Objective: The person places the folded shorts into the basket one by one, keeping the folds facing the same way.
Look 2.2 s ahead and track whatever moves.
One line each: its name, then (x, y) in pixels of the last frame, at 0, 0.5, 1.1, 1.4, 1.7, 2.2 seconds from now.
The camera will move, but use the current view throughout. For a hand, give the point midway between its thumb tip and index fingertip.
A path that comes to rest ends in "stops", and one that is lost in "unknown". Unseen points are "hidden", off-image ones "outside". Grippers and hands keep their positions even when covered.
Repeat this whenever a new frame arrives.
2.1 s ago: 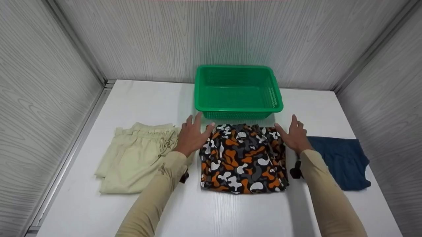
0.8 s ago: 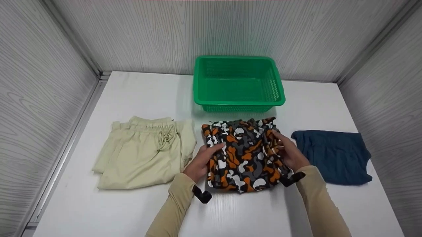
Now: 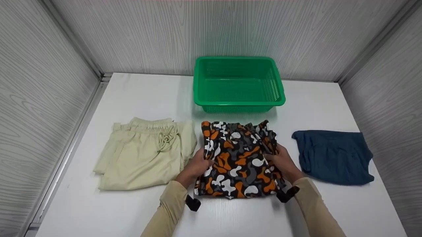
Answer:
orange camouflage shorts: (239, 160) (242, 150) (246, 123) (245, 125) (245, 126) (245, 129)
left hand: (209, 146) (210, 137) (211, 114) stops
right hand: (261, 145) (267, 137) (272, 111) stops

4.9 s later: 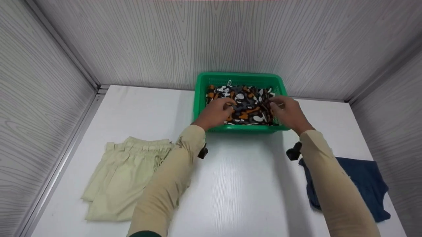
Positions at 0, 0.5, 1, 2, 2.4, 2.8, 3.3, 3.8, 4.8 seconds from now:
dark blue shorts: (357, 184) (357, 184) (332, 189) (256, 180) (249, 181) (245, 180) (242, 181) (241, 179) hidden
left hand: (232, 106) (224, 159) (226, 165) (227, 165) (220, 167) (214, 169) (211, 166) (217, 166) unknown
right hand: (266, 100) (307, 150) (294, 168) (236, 158) (242, 158) (281, 160) (270, 168) (265, 167) unknown

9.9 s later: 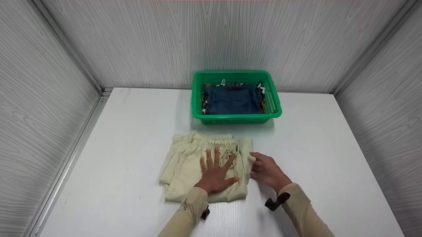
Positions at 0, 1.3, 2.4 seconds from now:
beige drawstring shorts: (208, 167) (228, 169) hidden
left hand: (233, 162) (250, 167) unknown

